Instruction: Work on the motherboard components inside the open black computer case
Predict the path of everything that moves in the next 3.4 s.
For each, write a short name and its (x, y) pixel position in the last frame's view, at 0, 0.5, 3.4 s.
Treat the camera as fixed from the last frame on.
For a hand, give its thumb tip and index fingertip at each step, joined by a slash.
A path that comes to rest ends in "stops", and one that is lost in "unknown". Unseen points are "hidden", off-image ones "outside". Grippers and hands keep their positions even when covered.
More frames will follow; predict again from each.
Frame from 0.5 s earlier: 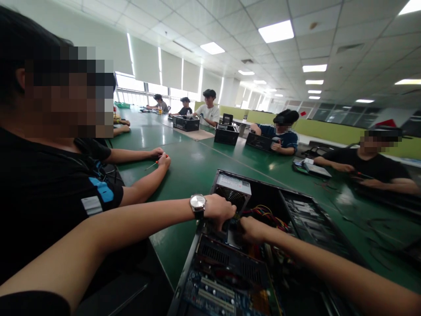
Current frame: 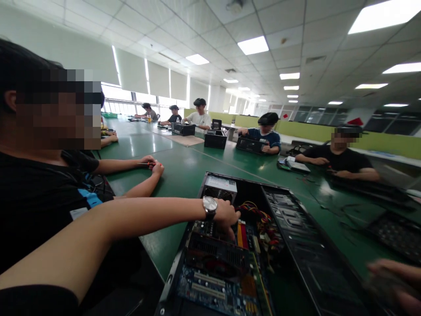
black computer case with blue motherboard: (247, 246) (246, 235) (167, 171)
left hand: (236, 243)/(239, 215) (208, 296)/(248, 267) (255, 248)/(271, 237)

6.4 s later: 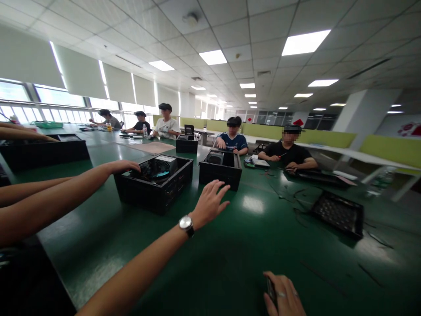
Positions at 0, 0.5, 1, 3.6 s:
black computer case with red-centered fan: (220, 169) (224, 182) (230, 283) (212, 237)
small dark circuit module: (270, 289) (285, 303) outside (277, 262)
left hand: (227, 202)/(228, 187) (229, 186)/(223, 181) (218, 273)/(230, 251) (213, 284)/(215, 254)

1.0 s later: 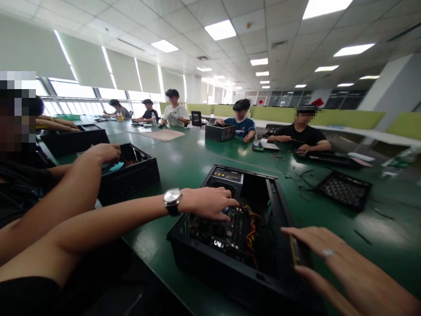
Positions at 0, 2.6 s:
black computer case with red-centered fan: (237, 226) (218, 197)
small dark circuit module: (299, 252) (277, 222)
left hand: (227, 223)/(237, 210) (223, 229)/(225, 212)
right hand: (288, 258)/(271, 233) (275, 218)/(273, 212)

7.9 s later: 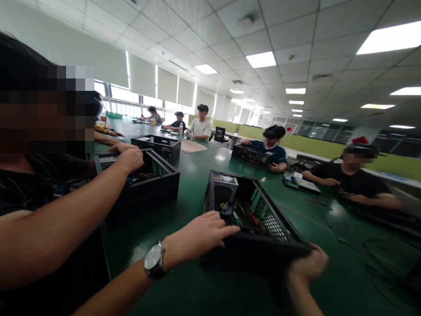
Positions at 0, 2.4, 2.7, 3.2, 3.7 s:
left hand: (223, 243)/(240, 229) (277, 307)/(286, 297) (277, 306)/(285, 298) (276, 305)/(283, 296) (273, 297)/(281, 291)
right hand: (302, 233)/(298, 227) (293, 313)/(286, 295) stops

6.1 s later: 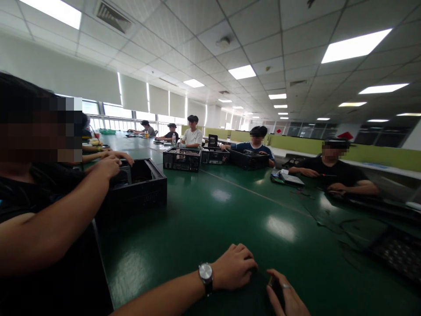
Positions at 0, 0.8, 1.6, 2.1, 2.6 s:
large black computer case with orange slots: (249, 160) (249, 160) (266, 190) (274, 217) (254, 285)
small dark circuit module: hidden (277, 289) (272, 292) (295, 297) (332, 305)
left hand: (253, 276)/(257, 269) (253, 274)/(258, 269) (260, 193)/(257, 184) (264, 227)/(251, 218) (245, 255)/(257, 238)

